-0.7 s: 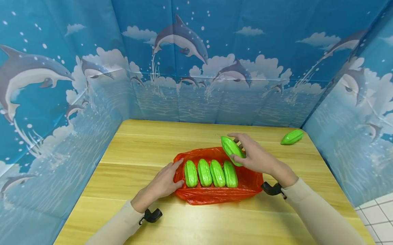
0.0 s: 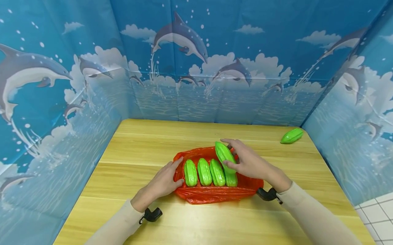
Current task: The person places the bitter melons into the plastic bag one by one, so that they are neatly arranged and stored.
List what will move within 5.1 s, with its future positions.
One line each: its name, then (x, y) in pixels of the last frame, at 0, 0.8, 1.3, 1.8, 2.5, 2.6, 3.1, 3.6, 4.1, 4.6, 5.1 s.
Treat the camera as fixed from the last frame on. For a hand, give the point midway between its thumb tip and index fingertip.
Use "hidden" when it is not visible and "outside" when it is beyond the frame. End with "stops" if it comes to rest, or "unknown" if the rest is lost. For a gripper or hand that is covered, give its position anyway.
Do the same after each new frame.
green bitter melon: (225, 157) (217, 165) (215, 169) (212, 170) (209, 169) stops
left hand: (189, 169) (189, 169) (189, 168) (187, 167) (187, 161) (186, 160) (186, 160) (186, 162) stops
right hand: (227, 151) (220, 158) (217, 161) (215, 162) (225, 156) (230, 153) (252, 139) (265, 135) (282, 132) (294, 133) (296, 137)

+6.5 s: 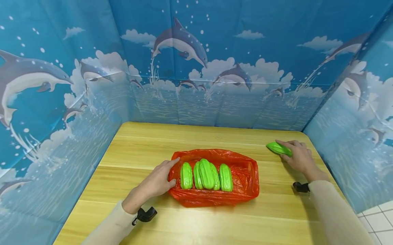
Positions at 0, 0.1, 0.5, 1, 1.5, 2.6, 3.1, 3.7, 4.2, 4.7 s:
green bitter melon: (279, 149) (279, 149) (278, 150) (276, 150) (271, 148) (266, 149) (265, 148) (263, 148) (258, 148) (254, 151)
right hand: (285, 148) (284, 148) (283, 148) (280, 148) (275, 146) (269, 146) (269, 145) (266, 145) (262, 146) (258, 149)

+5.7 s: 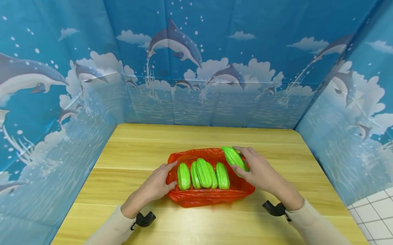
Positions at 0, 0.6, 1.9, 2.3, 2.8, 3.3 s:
green bitter melon: (235, 160) (228, 166) (219, 171) stops
right hand: (239, 157) (232, 161) (222, 165) (222, 165) (223, 165) (226, 163)

